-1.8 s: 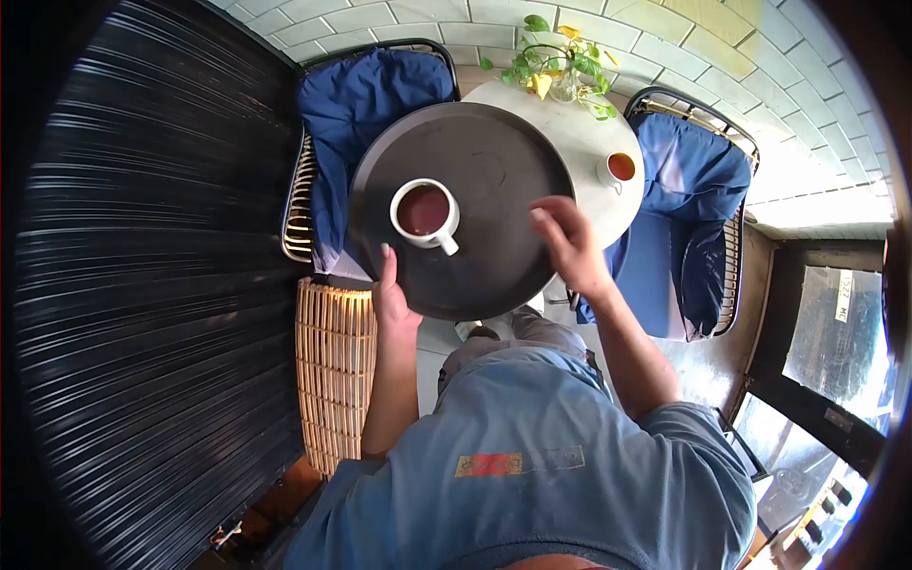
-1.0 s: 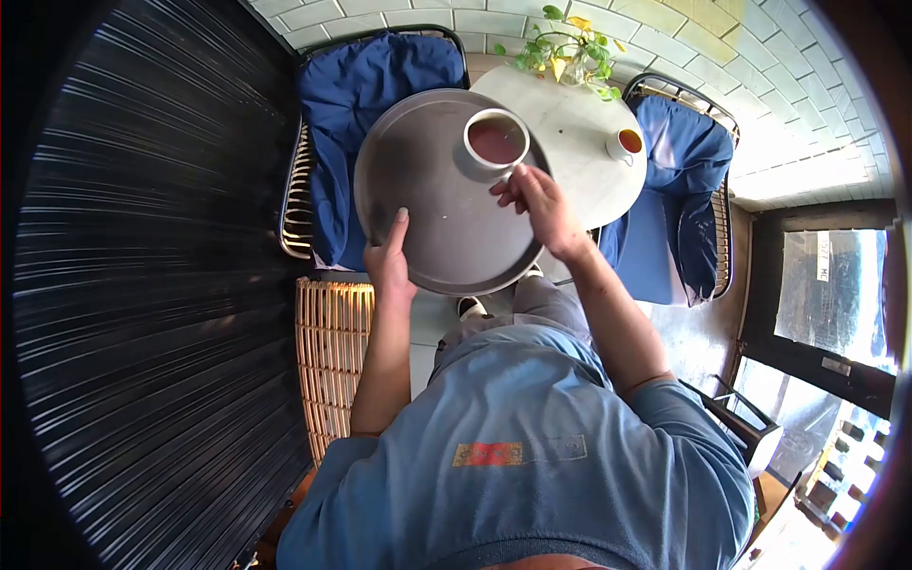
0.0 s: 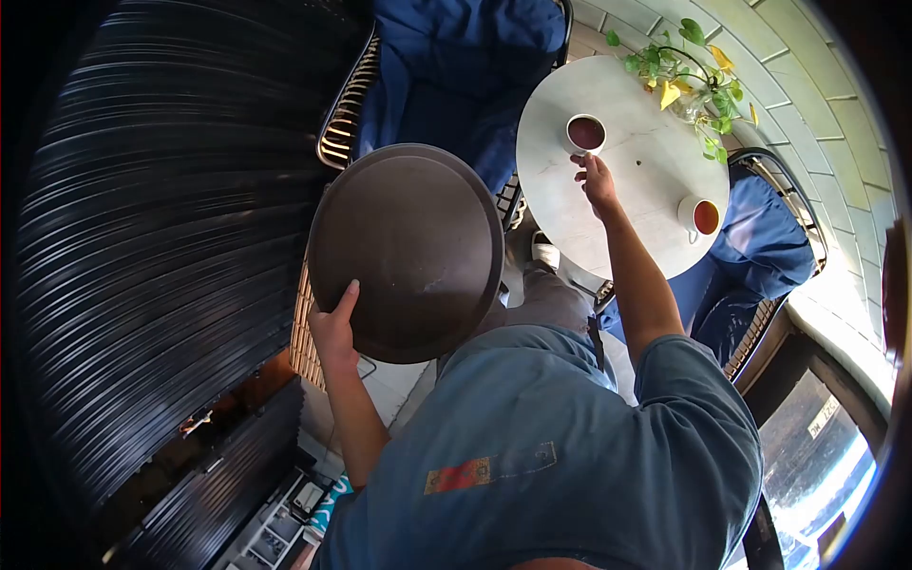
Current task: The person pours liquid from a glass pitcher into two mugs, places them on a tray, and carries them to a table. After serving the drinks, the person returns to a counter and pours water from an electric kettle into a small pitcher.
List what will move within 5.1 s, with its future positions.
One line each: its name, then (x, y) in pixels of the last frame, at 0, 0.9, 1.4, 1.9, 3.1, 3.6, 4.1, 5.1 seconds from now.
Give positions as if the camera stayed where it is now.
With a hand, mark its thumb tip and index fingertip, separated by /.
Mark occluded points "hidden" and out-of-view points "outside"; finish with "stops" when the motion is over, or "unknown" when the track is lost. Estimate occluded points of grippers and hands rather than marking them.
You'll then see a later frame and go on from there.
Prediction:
round dark brown tray: (406, 254) (395, 307) (352, 388) (306, 459) (386, 532) (385, 546) (329, 532) (280, 516)
left hand: (355, 280)/(345, 268) (363, 340)/(355, 331) (329, 435)/(328, 422) (325, 494)/(326, 481) (432, 553)/(426, 543) (424, 568)/(418, 559) (357, 555)/(354, 547) (298, 536)/(298, 529)
right hand: (588, 149)/(576, 157) (557, 207)/(561, 212) (402, 317)/(402, 311) (282, 415)/(285, 409) (334, 511)/(341, 506) (344, 525)/(349, 521) (295, 508)/(298, 504) (258, 497)/(257, 488)

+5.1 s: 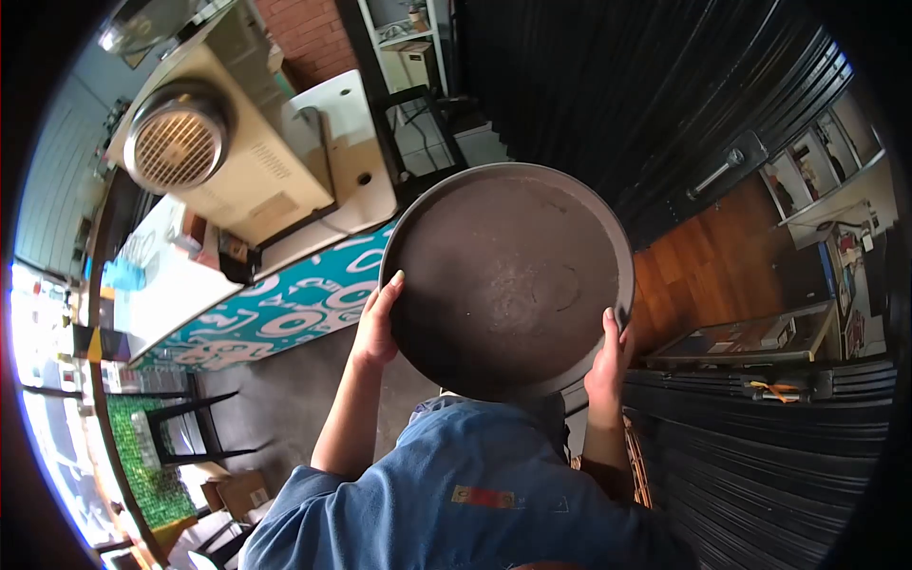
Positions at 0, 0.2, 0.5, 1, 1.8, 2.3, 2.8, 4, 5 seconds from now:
round dark brown tray: (506, 281) (536, 234) (557, 172) (491, 101) (427, 40) (417, 37) (403, 24) (279, 56) (243, 82)
left hand: (397, 273)/(416, 268) (438, 214)/(449, 214) (473, 159)/(483, 161) (425, 110)/(432, 112) (389, 52)/(392, 56) (369, 47)/(376, 50) (361, 30)/(368, 33) (259, 65)/(263, 69) (211, 92)/(215, 101)
right hand: (613, 306)/(618, 296) (629, 255)/(636, 244) (641, 169)/(640, 170) (560, 72)/(557, 77) (473, 6)/(470, 13) (455, 5)/(456, 12) outside/(437, 1) (291, 27)/(290, 32) (259, 57)/(265, 55)

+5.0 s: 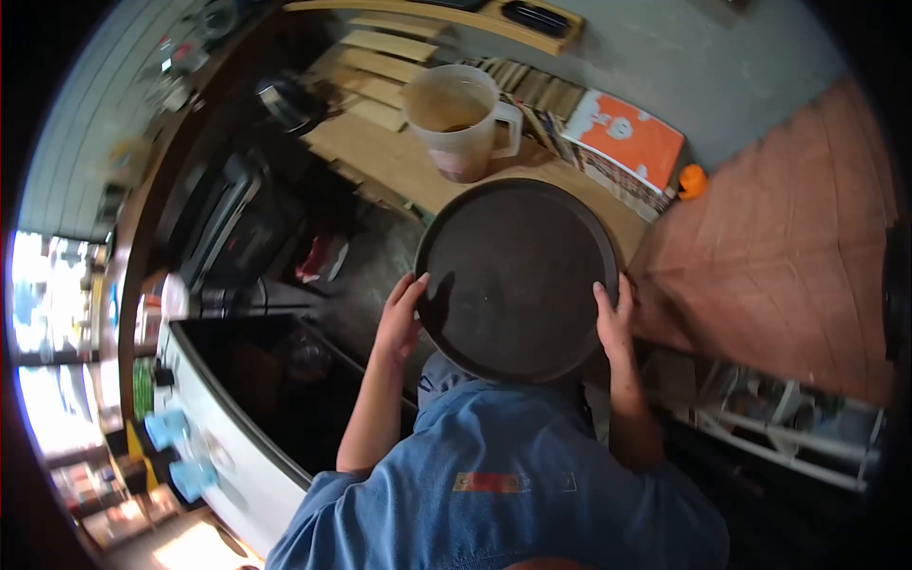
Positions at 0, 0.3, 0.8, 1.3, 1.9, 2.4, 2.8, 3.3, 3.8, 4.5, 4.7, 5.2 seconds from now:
round dark brown tray: (516, 281) (526, 267) (557, 242) (559, 237) (547, 232) stops
translucent plastic pitcher of tea: (455, 121) (455, 121) (455, 121) (455, 121) (455, 121) (455, 121) (455, 121) (466, 121) (433, 85) (318, 65) stops
steel and black electric kettle: (289, 104) (289, 104) (289, 104) (289, 104) (289, 104) (289, 104) (289, 104) (289, 104) (289, 104) (280, 90) (276, 88) (264, 84)
left hand: (420, 273)/(420, 268) (453, 221)/(446, 225) (512, 183)/(516, 191) (486, 198)/(482, 199) (277, 339)/(283, 332) (249, 319)/(248, 319) (239, 272)/(241, 275) (248, 166)/(250, 172) (291, 94)/(298, 99) (290, 80)/(304, 97) (287, 81)/(298, 99) (244, 95)/(248, 98)
right hand: (599, 281)/(614, 266) (596, 301)/(614, 291) (601, 279)/(625, 274) (563, 254)/(587, 237) (362, 236)/(354, 219) (335, 232)/(328, 220) (379, 158)/(380, 142) (529, 115)/(530, 121) (517, 119)/(511, 124) (471, 75)/(483, 79) (388, 48)/(387, 44) (299, 88)/(303, 70)

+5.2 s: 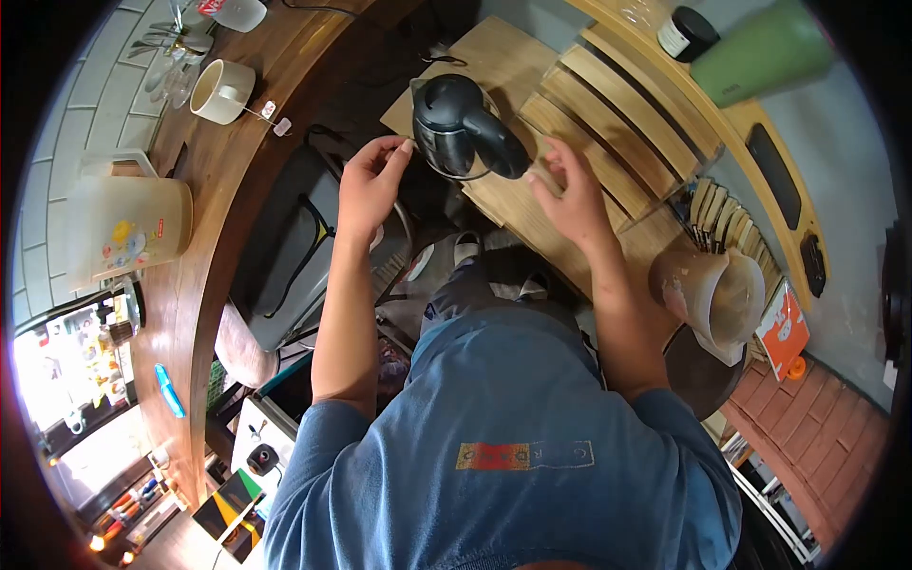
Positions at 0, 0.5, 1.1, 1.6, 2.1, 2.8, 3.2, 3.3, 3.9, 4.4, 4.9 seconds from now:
steel and black electric kettle: (456, 125) (438, 119) (442, 127) (445, 130) (452, 127) (459, 129) stops
small round black lid with wooden knob: (258, 463) (258, 463) (258, 463) (258, 463) (258, 463) (258, 463) (258, 463) (258, 463) (258, 463) (255, 463) (256, 484)
left hand: (411, 140)/(411, 140) (360, 142)/(365, 140) (251, 160)/(253, 156) (226, 152)/(227, 153) (231, 153)/(233, 152) (231, 153)/(231, 154) (245, 238)/(247, 237) (250, 274)/(253, 273) (254, 447)/(254, 446) (249, 463)/(247, 464) (248, 481)/(250, 482)
right hand: (539, 171)/(549, 136) (488, 135)/(442, 83) (486, 145)/(450, 93) (486, 144)/(473, 86) (483, 144)/(507, 102) (493, 154)/(510, 114) (493, 178)/(500, 167) (473, 190)/(477, 183) (326, 335)/(323, 337) (303, 402)/(300, 403) (291, 390)/(288, 390)

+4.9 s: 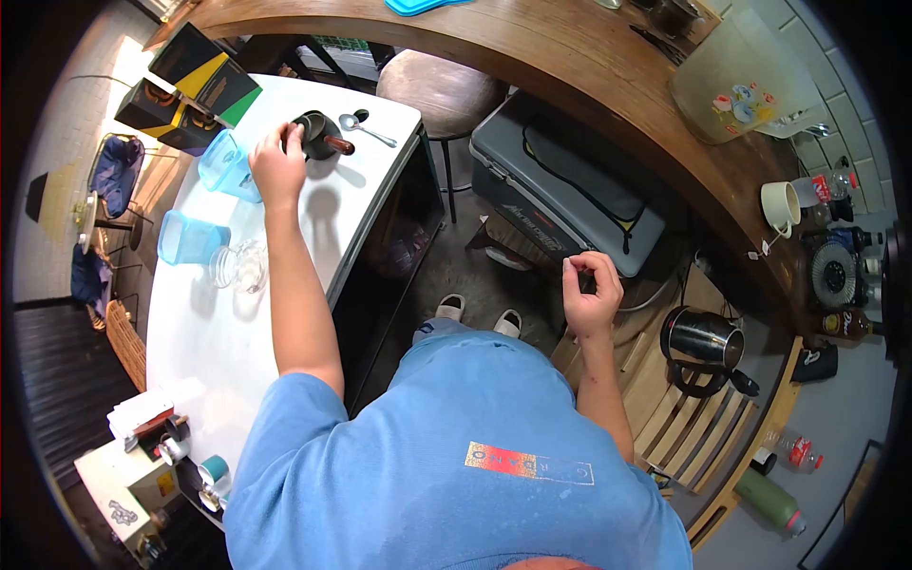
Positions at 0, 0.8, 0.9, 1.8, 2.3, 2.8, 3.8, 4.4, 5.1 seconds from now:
small black gooseneck pitcher: (318, 135) (317, 135) (316, 134) (391, 144) (549, 207) (661, 276) (672, 262) (674, 254) (687, 264)
small round black lid with wooden knob: (292, 137) hidden hidden (327, 211) stops
left hand: (300, 125)/(291, 124) (335, 148)/(341, 156) (335, 128)/(349, 142) (399, 165)/(402, 180) (538, 231)/(527, 243) (653, 303)/(642, 311) (666, 285)/(658, 291) (667, 275)/(659, 282) (680, 281)/(672, 287)
right hand: (571, 258)/(576, 258) (597, 251)/(603, 251) (611, 257)/(616, 258) (626, 277)/(630, 278) (680, 373)/(684, 375) (725, 391)/(736, 403) (720, 381)/(755, 371) (717, 382)/(748, 355) (716, 382)/(743, 350)

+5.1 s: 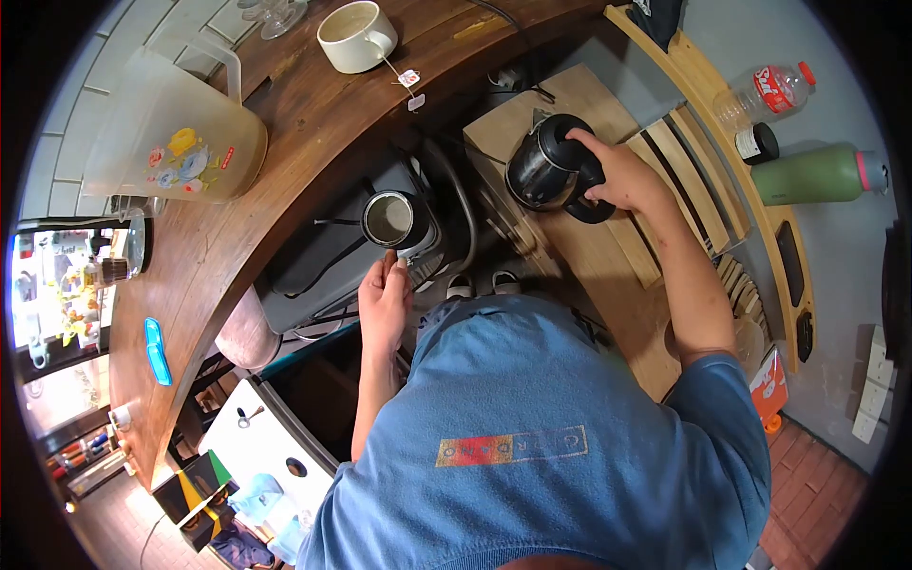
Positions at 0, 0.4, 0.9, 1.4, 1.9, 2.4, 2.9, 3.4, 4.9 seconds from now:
steel and black electric kettle: (550, 162) (550, 162) (548, 159) (564, 145) (575, 166) (566, 167) (562, 170) (581, 173) (614, 183)
small black gooseneck pitcher: (396, 221) (410, 218) (434, 220) (425, 228) (456, 220) (460, 230) (460, 239) (475, 236) (515, 226)
left hand: (401, 255)/(404, 268) (416, 254)/(420, 264) (438, 256)/(440, 270) (432, 264)/(438, 274) (452, 261)/(453, 285) (458, 274)/(455, 296) (457, 281)/(454, 302) (470, 279)/(465, 298) (505, 268)/(502, 264)
right hand: (596, 190)/(571, 129) (594, 191)/(584, 134) (587, 173)/(591, 182) (650, 143)/(636, 162) (658, 81)/(669, 132) (628, 71)/(665, 124) (611, 75)/(662, 119) (625, 84)/(675, 125) (666, 101)/(715, 144)

